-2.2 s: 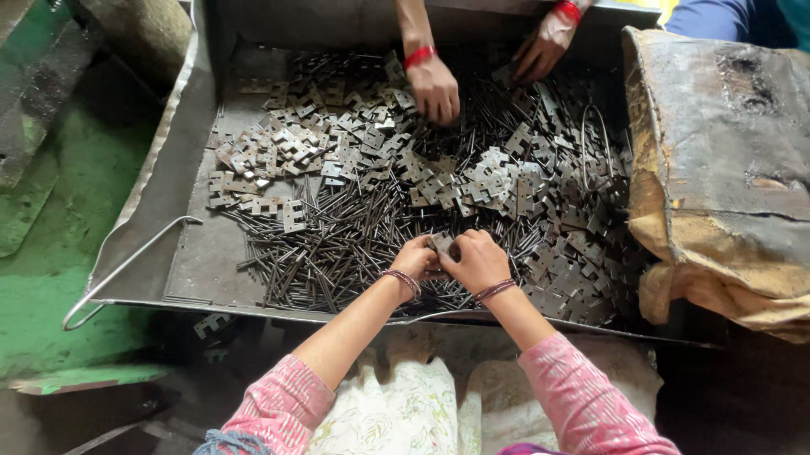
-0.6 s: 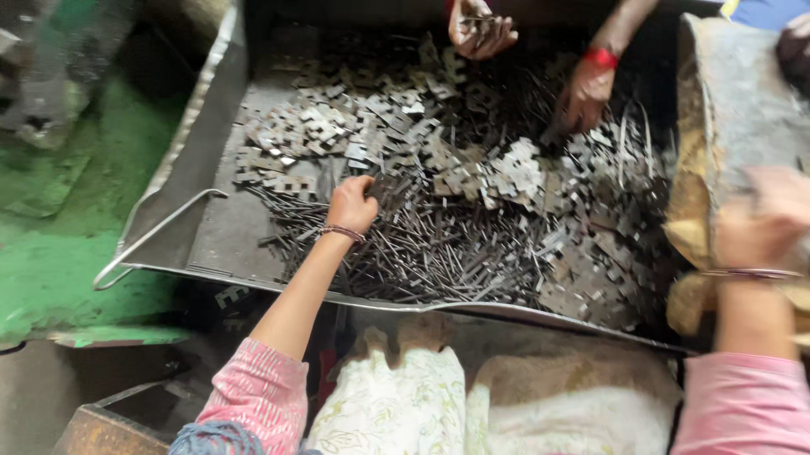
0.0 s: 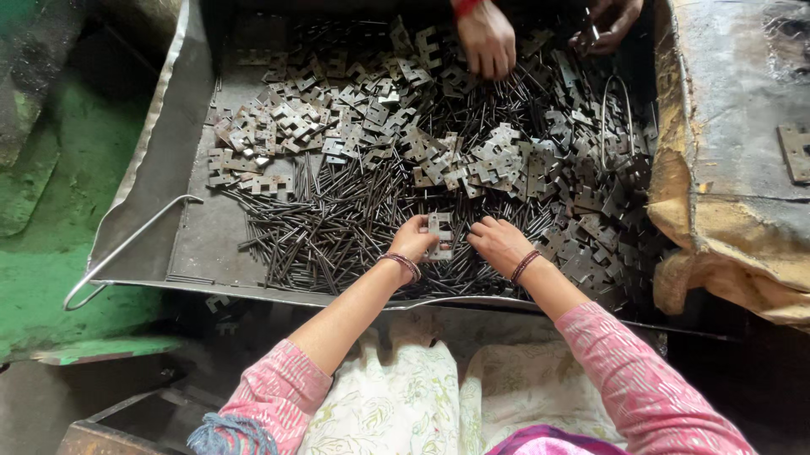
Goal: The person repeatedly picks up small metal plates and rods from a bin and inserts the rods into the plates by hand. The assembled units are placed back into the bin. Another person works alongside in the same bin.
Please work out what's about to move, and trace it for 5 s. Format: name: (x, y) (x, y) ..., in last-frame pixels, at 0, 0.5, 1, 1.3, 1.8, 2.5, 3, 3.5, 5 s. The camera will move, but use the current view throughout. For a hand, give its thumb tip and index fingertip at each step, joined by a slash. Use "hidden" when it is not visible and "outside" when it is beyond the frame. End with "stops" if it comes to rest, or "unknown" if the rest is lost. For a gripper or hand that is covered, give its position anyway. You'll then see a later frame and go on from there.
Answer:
notched metal hinge plate: hidden hidden hidden hidden (555, 235) (505, 225) (444, 233) (438, 226) hidden
notched metal hinge plate: (272, 185) (272, 185) (272, 185) (272, 185) (272, 185) (272, 185) (272, 185) (272, 185) (254, 175)
left hand: (436, 241)/(438, 222) (436, 233)/(436, 222) (435, 234)/(438, 220) (440, 234)/(442, 220) (441, 233)/(444, 219) (435, 224)/(444, 218) (435, 229)/(444, 218) (439, 229)/(443, 220) (273, 188)/(267, 180)
right hand: (483, 247)/(475, 242) (480, 259)/(472, 254) (496, 238)/(491, 230) (449, 238)/(455, 225) (556, 237)/(546, 220) (529, 234)/(524, 226) (457, 239)/(458, 231) (438, 244)/(455, 216) (736, 150)/(733, 136)

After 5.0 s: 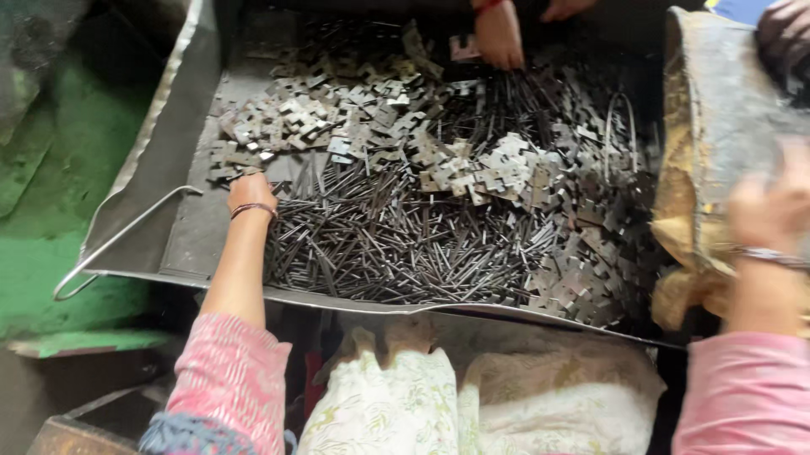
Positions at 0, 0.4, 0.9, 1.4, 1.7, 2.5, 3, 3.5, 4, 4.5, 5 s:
notched metal hinge plate: (253, 176) (425, 227) (425, 238) (436, 231) (444, 239) (447, 248) (443, 238) (447, 239) (461, 246) hidden hidden
notched metal hinge plate: hidden hidden hidden hidden hidden hidden (449, 238) (456, 242) (467, 247) hidden hidden
left hand: (272, 190)/(265, 181) (426, 232)/(427, 214) (426, 237)/(425, 221) (437, 242)/(437, 227) (440, 242)/(442, 225) (438, 230)/(449, 230) (438, 221)/(451, 237) (445, 242)/(450, 230) (450, 251)/(453, 240) (287, 185)/(285, 174) (278, 201)/(269, 182)
right hand: (762, 180)/(759, 165) (462, 259)/(453, 248) (479, 249)/(480, 245) (453, 254)/(458, 248) (551, 255)/(553, 250) (496, 250)/(474, 240) (448, 287)/(446, 284) (450, 259)/(466, 232) (469, 263)/(475, 233) unknown

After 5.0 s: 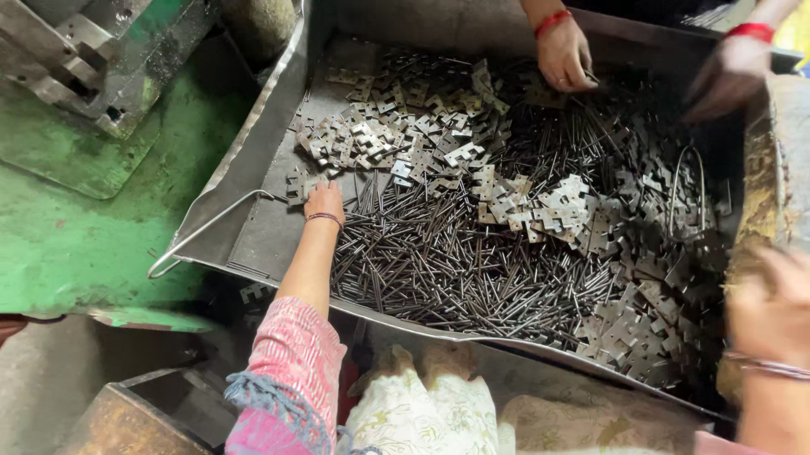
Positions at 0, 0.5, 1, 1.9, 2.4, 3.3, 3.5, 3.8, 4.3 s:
notched metal hinge plate: hidden (397, 217) (470, 272) (486, 273) stops
left hand: (335, 207)/(330, 188) (397, 228)/(396, 217) (461, 275)/(465, 262) (487, 265)/(488, 250) (487, 261)/(490, 255) stops
right hand: (732, 286)/(729, 269) (589, 308)/(585, 290) (553, 301)/(547, 284) (548, 297)/(545, 293) (501, 277)/(508, 265) (607, 273)/(622, 259) (609, 273)/(618, 265) (602, 254)/(615, 234) (586, 268)/(592, 263)

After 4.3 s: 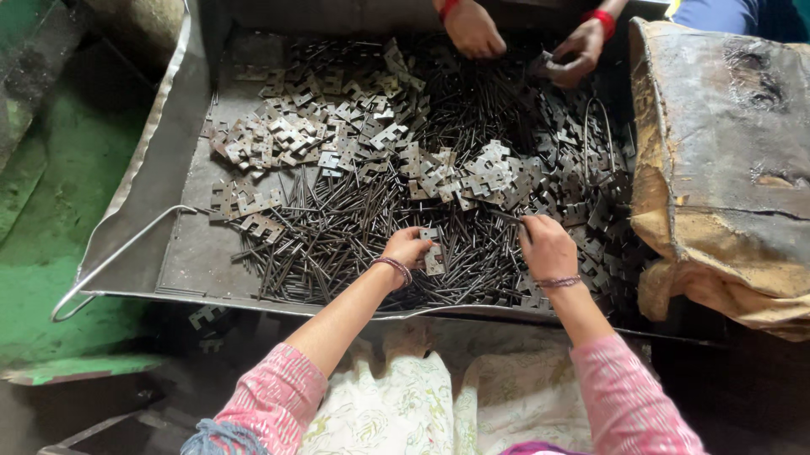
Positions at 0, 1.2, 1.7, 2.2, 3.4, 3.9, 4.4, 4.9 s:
notched metal hinge plate: (432, 250) (435, 250) (442, 247) (655, 182) hidden hidden hidden hidden
notched metal hinge plate: (506, 217) (447, 249) (448, 251) (661, 186) hidden hidden hidden hidden
notched metal hinge plate: hidden hidden hidden hidden (429, 243) (447, 258) (452, 265) (450, 265)
left hand: (430, 242)/(434, 236) (436, 241)/(443, 241) (445, 245)/(446, 251) (426, 221)/(428, 210) (420, 229)/(425, 224) (276, 224)/(276, 215) (277, 210)/(278, 209) (307, 198)/(307, 200)
right hand: (518, 229)/(522, 223) (445, 251)/(455, 229) (446, 266)/(451, 229) (647, 206)/(651, 169) (454, 254)/(451, 221) (448, 261)/(443, 250) (461, 269)/(455, 258) (463, 267)/(457, 258)

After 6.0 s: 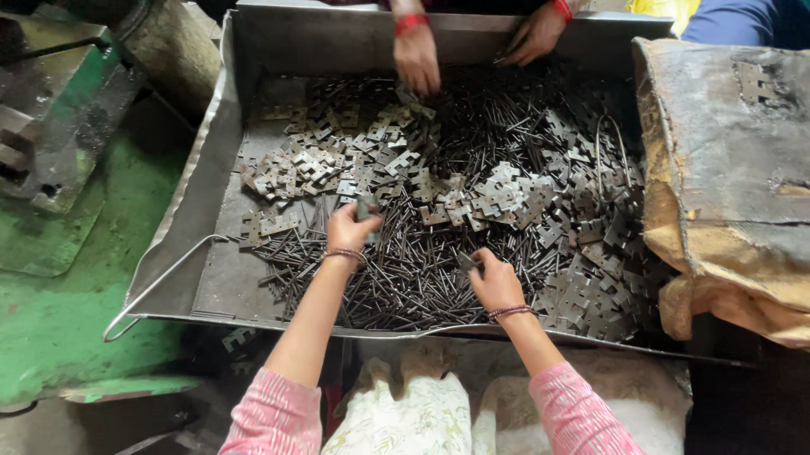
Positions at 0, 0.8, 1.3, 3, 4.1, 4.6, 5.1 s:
notched metal hinge plate: (468, 263) (434, 270) (448, 260) hidden hidden hidden hidden
notched metal hinge plate: (366, 215) (430, 269) (438, 256) hidden hidden hidden hidden
left hand: (378, 222)/(373, 213) (431, 249)/(444, 256) (441, 257)/(448, 248) (317, 216)/(318, 217) (349, 228)/(349, 228) (433, 260)/(433, 257) (433, 261)/(432, 259)
right hand: (472, 268)/(475, 258) (440, 274)/(441, 246) (446, 279)/(454, 249) unknown

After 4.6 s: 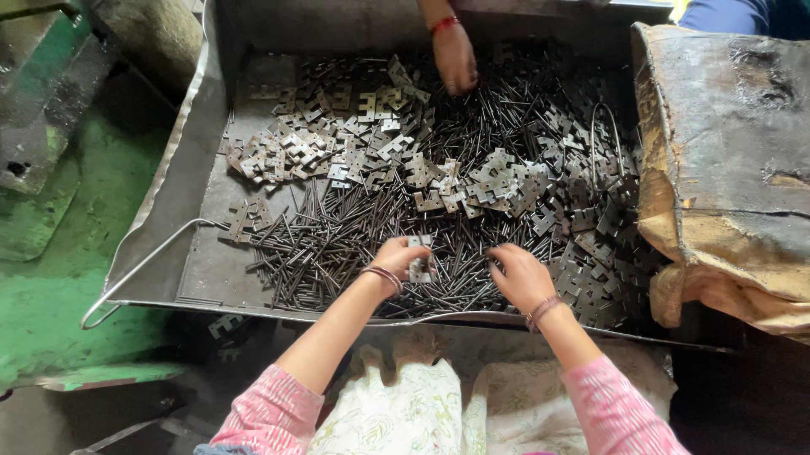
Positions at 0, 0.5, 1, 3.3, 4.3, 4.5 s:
notched metal hinge plate: hidden (449, 215) (431, 248) hidden hidden hidden
left hand: (427, 250)/(428, 246) (427, 251)/(427, 249) (416, 236)/(423, 240) (274, 226)/(266, 223) (374, 216)/(372, 204) (368, 208)/(363, 200)
right hand: (490, 265)/(489, 250) (450, 224)/(452, 205) (427, 273)/(434, 244) unknown

